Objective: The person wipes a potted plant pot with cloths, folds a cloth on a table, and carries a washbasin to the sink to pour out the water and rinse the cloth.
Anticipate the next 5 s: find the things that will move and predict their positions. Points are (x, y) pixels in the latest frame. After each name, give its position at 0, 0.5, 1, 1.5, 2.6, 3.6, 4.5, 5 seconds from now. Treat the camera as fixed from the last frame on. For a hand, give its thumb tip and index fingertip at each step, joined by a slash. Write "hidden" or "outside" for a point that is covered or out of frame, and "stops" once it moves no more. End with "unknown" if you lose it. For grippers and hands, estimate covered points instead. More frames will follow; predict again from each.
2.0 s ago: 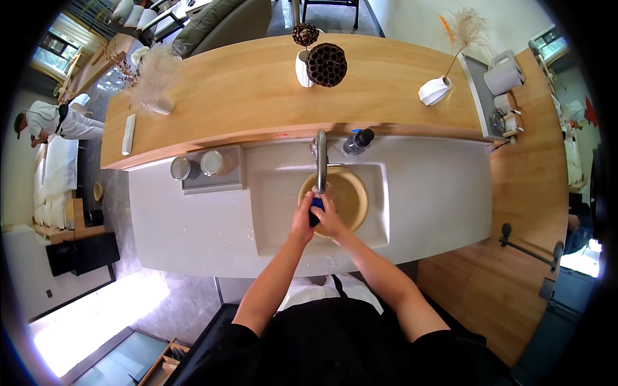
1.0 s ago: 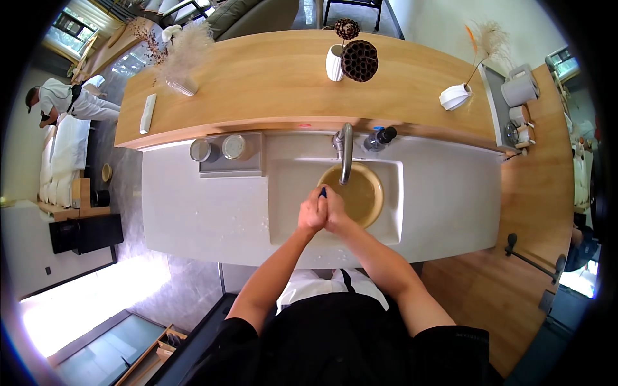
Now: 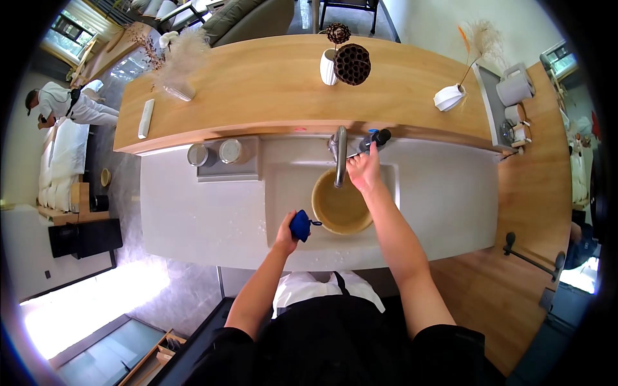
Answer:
blue cloth: (301, 226) (312, 227) (322, 231) (301, 226) (290, 232) (280, 244) (260, 233) (273, 245)
left hand: (293, 211)/(300, 214) (308, 216)/(309, 218) (322, 228)/(320, 211) (300, 226)/(302, 217) (282, 225)/(285, 219) (254, 221)/(241, 206) (223, 227)/(251, 214) (223, 233)/(233, 229)
right hand: (374, 142)/(354, 147) (346, 213)/(332, 217) (325, 215)/(312, 214) (302, 216)/(293, 219) (296, 224)/(293, 218) (297, 214)/(292, 211) (293, 230)/(271, 229) (322, 241)/(319, 228)

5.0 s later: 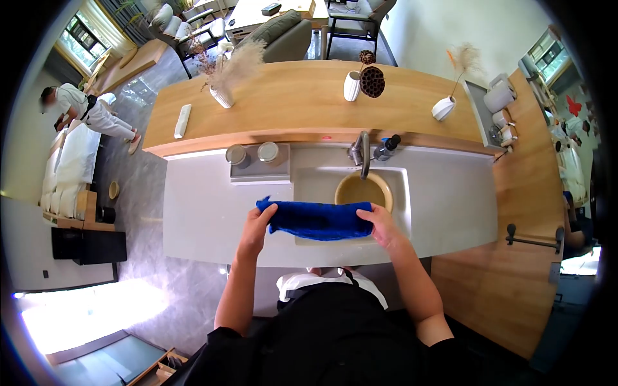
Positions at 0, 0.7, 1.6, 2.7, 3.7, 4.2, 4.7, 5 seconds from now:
blue cloth: (317, 219) (345, 219) (361, 196) (363, 193) (353, 203) (357, 177) (347, 186) (343, 193)
left hand: (274, 207)/(281, 206) (305, 225)/(299, 205) (329, 194)/(320, 191) (361, 205)/(356, 193) (333, 199)/(335, 191) (349, 175)/(343, 169) (345, 186)/(339, 168) (328, 172)/(332, 162)
right hand: (358, 214)/(353, 206) (385, 229)/(384, 220) (398, 187)/(397, 186) (368, 207)/(374, 196) (369, 204)/(374, 192) (360, 183)/(373, 184) (368, 196)/(362, 181) (339, 216)/(334, 193)

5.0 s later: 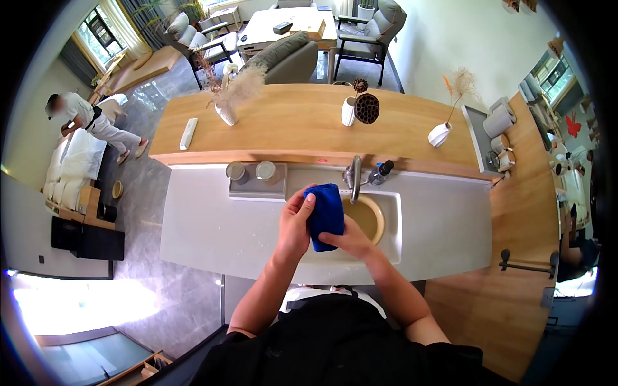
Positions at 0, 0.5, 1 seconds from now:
blue cloth: (325, 215) (318, 211) (310, 222)
left hand: (311, 195)/(317, 186) (291, 199)/(299, 189) (315, 222)/(320, 215)
right hand: (320, 236)/(320, 215) (324, 226)/(333, 209) (322, 241)/(325, 230)

